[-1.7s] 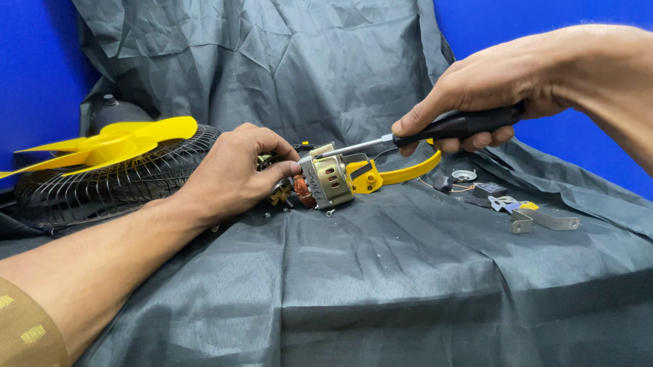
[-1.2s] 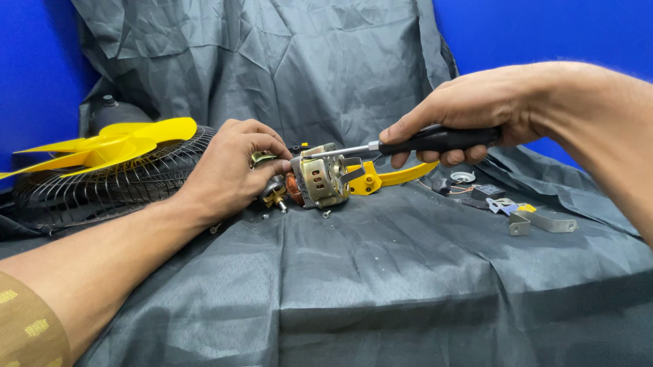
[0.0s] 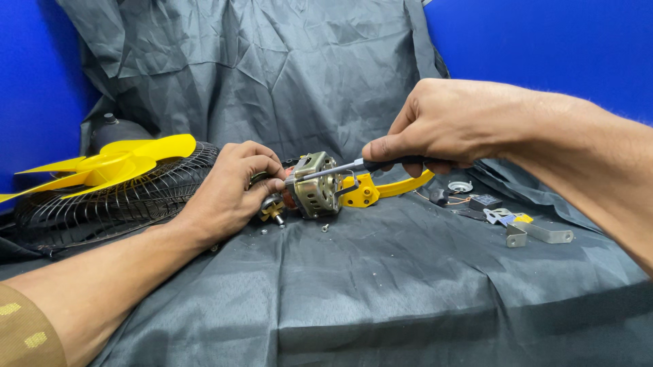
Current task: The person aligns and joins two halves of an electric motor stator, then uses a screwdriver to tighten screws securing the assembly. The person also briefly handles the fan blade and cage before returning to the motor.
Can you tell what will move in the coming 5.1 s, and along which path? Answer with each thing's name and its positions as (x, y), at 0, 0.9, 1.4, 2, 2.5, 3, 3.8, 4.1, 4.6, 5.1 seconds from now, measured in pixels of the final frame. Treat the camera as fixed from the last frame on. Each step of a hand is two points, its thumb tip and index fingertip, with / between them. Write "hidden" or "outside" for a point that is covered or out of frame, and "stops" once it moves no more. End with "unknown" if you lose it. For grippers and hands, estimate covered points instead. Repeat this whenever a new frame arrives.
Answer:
black-handled screwdriver: (375, 163) (383, 195) (379, 186) (373, 202) (374, 204) (378, 204) (387, 203) (385, 201) (380, 187) (379, 182)
right hand: (366, 156)/(414, 175) (373, 184)/(393, 219) (376, 201)/(385, 184) (379, 210)/(394, 201) (383, 207)/(386, 202) (385, 204)/(389, 206) (380, 215)/(386, 191) (384, 207)/(388, 194) (383, 186)/(383, 182) (380, 187)/(385, 186)

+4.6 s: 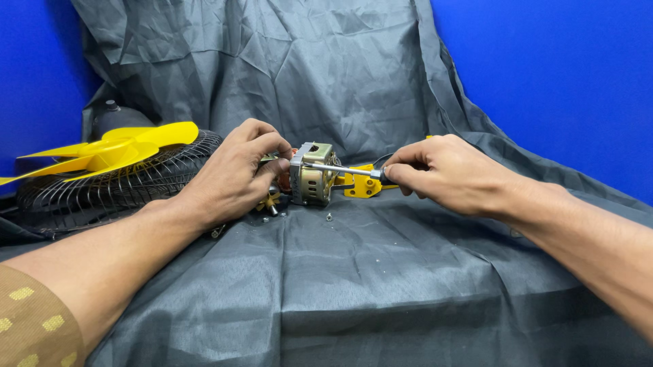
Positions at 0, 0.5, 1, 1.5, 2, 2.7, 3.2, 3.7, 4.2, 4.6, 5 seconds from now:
left hand: (284, 164)/(288, 154) (283, 165)/(287, 154) (284, 164)/(288, 155) (284, 162)/(288, 154) (285, 159)/(287, 154) (285, 157)/(287, 154) (288, 151)/(283, 162) (285, 169)/(280, 155) (286, 155)/(286, 151) (286, 162)/(283, 155) (284, 166)/(282, 153)
right hand: (384, 173)/(383, 170) (380, 174)/(385, 174) (379, 182)/(384, 172) (380, 186)/(390, 173) (387, 189)/(386, 165) (383, 201)/(384, 169) (379, 180)/(376, 159) stops

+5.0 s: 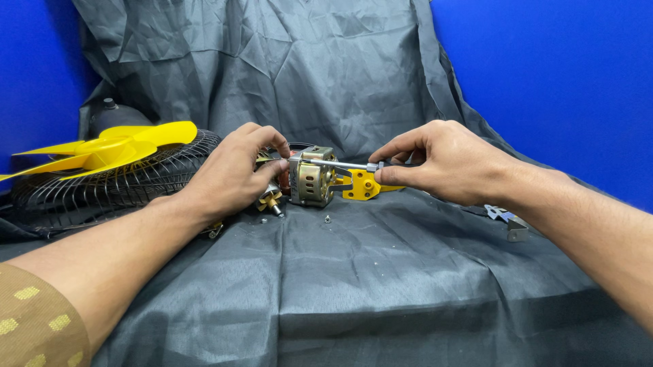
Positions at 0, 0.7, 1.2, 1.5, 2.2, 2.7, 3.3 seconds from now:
black-handled screwdriver: (379, 167) (379, 168) (379, 168) (381, 168) (373, 131) (318, 154) (349, 145)
left hand: (283, 166)/(282, 153) (284, 157)/(281, 153) (274, 185)/(282, 183) (286, 166)/(285, 149) (285, 159)/(282, 159) (286, 152)/(284, 152) (296, 141)/(299, 142)
right hand: (375, 178)/(374, 161) (377, 178)/(375, 160) (376, 177)/(374, 160) (377, 178)/(376, 161) (355, 172)/(375, 141) (300, 180)/(321, 149) (324, 155)/(337, 180)

